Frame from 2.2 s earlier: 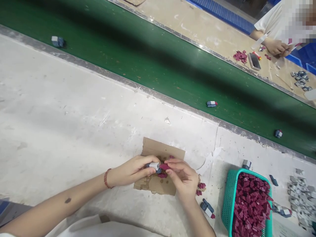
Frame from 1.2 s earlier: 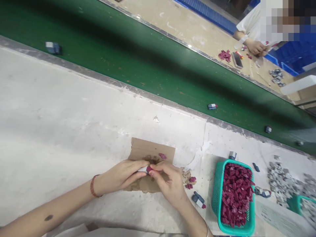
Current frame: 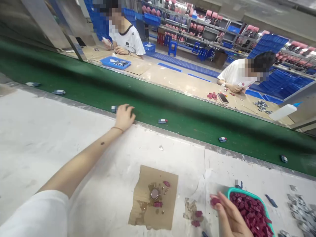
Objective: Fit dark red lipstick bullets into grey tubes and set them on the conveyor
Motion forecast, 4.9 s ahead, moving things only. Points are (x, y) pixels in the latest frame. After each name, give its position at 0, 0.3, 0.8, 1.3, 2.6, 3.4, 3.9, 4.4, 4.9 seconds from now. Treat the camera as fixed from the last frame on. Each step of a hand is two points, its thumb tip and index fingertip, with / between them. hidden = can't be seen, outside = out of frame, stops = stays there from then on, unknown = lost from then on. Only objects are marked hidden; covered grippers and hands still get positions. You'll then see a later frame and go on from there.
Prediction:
grey lipstick tube: (114, 109) (116, 113) (131, 130) (145, 173) (144, 190) (148, 193) (153, 157) (160, 124) (163, 123)
grey lipstick tube: (59, 92) (59, 92) (59, 92) (59, 92) (59, 92) (59, 92) (59, 92) (59, 92) (149, 122)
dark red lipstick bullet: (215, 201) (180, 190) (152, 191) (153, 188) (151, 189) (152, 192) (160, 156) (165, 124) (167, 123)
left hand: (135, 114)/(136, 110) (121, 113)/(120, 112) (132, 127)/(134, 132) (148, 179)/(148, 173) (147, 183)/(143, 207) (147, 194)/(141, 205) (148, 162)/(149, 157) (158, 123)/(158, 119) (150, 123)/(151, 121)
right hand: (210, 202)/(209, 195) (181, 190)/(179, 188) (158, 195)/(149, 194) (158, 194)/(149, 194) (155, 193)/(153, 192) (152, 195)/(148, 198) (225, 208)/(220, 204) (232, 215)/(227, 216) (215, 199)/(215, 197)

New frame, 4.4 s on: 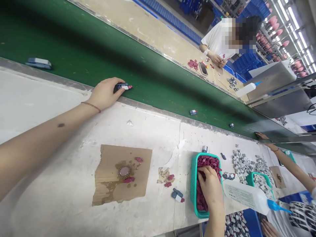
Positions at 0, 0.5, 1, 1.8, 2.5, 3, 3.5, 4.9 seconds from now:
grey lipstick tube: (122, 86) (185, 113) stops
grey lipstick tube: (39, 63) (104, 84) (59, 65) (85, 140) (100, 163) (101, 167) (116, 171) (145, 98)
dark red lipstick bullet: (130, 87) (188, 113) stops
dark red lipstick bullet: hidden (187, 166) (121, 164) (110, 167) (109, 164) (101, 164) (122, 171) (151, 98)
left hand: (125, 89)/(124, 83) (111, 88)/(113, 85) (75, 72)/(81, 69) (116, 146)/(117, 143) (107, 166)/(124, 164) (111, 170)/(116, 178) (120, 174)/(117, 182) (122, 108)/(127, 117)
right hand: (200, 172)/(196, 172) (189, 165)/(188, 163) (138, 162)/(132, 162) (126, 168)/(122, 176) (128, 165)/(125, 165) (121, 169)/(112, 171) (120, 175)/(114, 171) (177, 162)/(173, 161)

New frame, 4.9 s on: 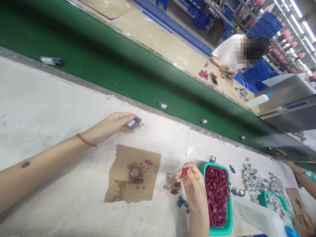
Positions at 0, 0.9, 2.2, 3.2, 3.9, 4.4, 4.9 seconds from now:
grey lipstick tube: (134, 122) (119, 150) (116, 155) (119, 172) (134, 172) (170, 108) (176, 109)
grey lipstick tube: (51, 61) (51, 61) (51, 61) (51, 61) (51, 61) (51, 61) (158, 102)
dark red lipstick bullet: (185, 172) (138, 165) (126, 166) (125, 169) (142, 171) (176, 109) (180, 108)
left hand: (140, 114)/(142, 121) (126, 152)/(127, 148) (127, 157)/(127, 162) (127, 172)/(120, 182) (138, 176)/(132, 183) (168, 106)/(166, 107) (154, 102)/(157, 103)
right hand: (186, 169)/(182, 168) (142, 170)/(142, 167) (136, 174)/(127, 174) (134, 174)/(128, 173) (143, 172)/(136, 173) (210, 185)/(207, 181) (210, 180)/(207, 182)

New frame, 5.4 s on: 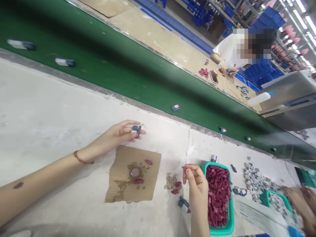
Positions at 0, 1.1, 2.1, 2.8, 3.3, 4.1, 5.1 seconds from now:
grey lipstick tube: (136, 130) (116, 144) (127, 163) (139, 164) (161, 106) (172, 106) (172, 106)
grey lipstick tube: (65, 63) (65, 63) (65, 63) (65, 63) (65, 63) (140, 124) (122, 156)
dark red lipstick bullet: (185, 172) (128, 167) (133, 160) (147, 162) (167, 106) (176, 106) (176, 106)
dark red lipstick bullet: hidden hidden hidden hidden hidden (159, 166) (128, 169)
left hand: (143, 132)/(142, 127) (127, 148)/(130, 155) (132, 167)/(131, 173) (134, 166)/(136, 163) (162, 106)/(161, 106) (148, 118)/(143, 120) (130, 161)/(133, 155)
right hand: (187, 168)/(183, 169) (133, 169)/(132, 179) (141, 158)/(139, 166) (167, 169)/(160, 166) (214, 187)/(209, 186) (159, 163)/(159, 166) (135, 173)/(129, 175)

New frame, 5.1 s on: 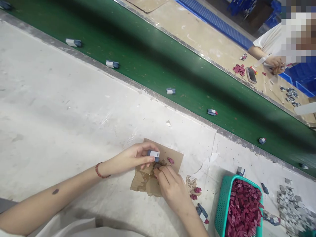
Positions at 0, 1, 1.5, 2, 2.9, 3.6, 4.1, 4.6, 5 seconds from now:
grey lipstick tube: (154, 156) (156, 170) (158, 170) (186, 123) hidden (265, 143) stops
grey lipstick tube: (171, 92) (171, 92) (171, 92) (171, 92) (219, 120) (161, 151) (154, 150) (155, 163) (157, 167)
dark red lipstick bullet: (157, 169) (162, 170) (164, 171) (190, 125) hidden (269, 145) stops
dark red lipstick bullet: hidden hidden hidden hidden (249, 206) (159, 170) (157, 167) (168, 170) (163, 174)
left hand: (158, 161)/(159, 154) (160, 169)/(156, 168) (163, 174)/(159, 170) (187, 125)/(182, 121) (213, 121)/(215, 120) (167, 148)/(163, 154) (160, 153)/(160, 152) (158, 160)/(153, 167) (163, 168)/(153, 174)
right hand: (160, 173)/(154, 172) (168, 172)/(162, 172) (166, 171)/(163, 173) (238, 200)/(231, 194) (252, 206)/(245, 197) (160, 170)/(156, 177) (160, 169)/(156, 179) (172, 170)/(169, 170) (167, 174)/(164, 174)

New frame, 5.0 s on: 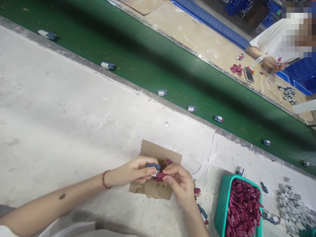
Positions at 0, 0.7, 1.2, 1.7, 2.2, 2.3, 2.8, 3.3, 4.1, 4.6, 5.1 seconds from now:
grey lipstick tube: (154, 169) (158, 172) (207, 117) (228, 123) stops
grey lipstick tube: (192, 109) (192, 109) (192, 109) (192, 109) (192, 109) (200, 113) (249, 138) (155, 134) (153, 150) (156, 164) (157, 168)
grey lipstick tube: (162, 93) (162, 93) (179, 103) (188, 108) (198, 149) stops
dark red lipstick bullet: (161, 175) (164, 177) (214, 122) (232, 126) stops
dark red lipstick bullet: hidden hidden hidden hidden hidden hidden (196, 181) (156, 170) (158, 169) (164, 167) (162, 168)
left hand: (160, 169)/(152, 176) (168, 171)/(157, 179) (198, 114)/(194, 115) (189, 111)/(189, 106) (222, 136)/(226, 131) (222, 134)/(226, 132) (235, 137)/(235, 132) (160, 129)/(163, 124) (154, 153)/(162, 143) (156, 165)/(163, 162) (158, 168)/(163, 168)
right hand: (165, 175)/(162, 176) (164, 177)/(159, 178) (244, 202)/(238, 195) (244, 203)/(237, 197) (244, 204)/(240, 204) (246, 207)/(241, 203) (200, 181)/(194, 180) (161, 170)/(156, 176) (162, 169)/(158, 175) (168, 166)/(166, 168) (163, 167)/(160, 169)

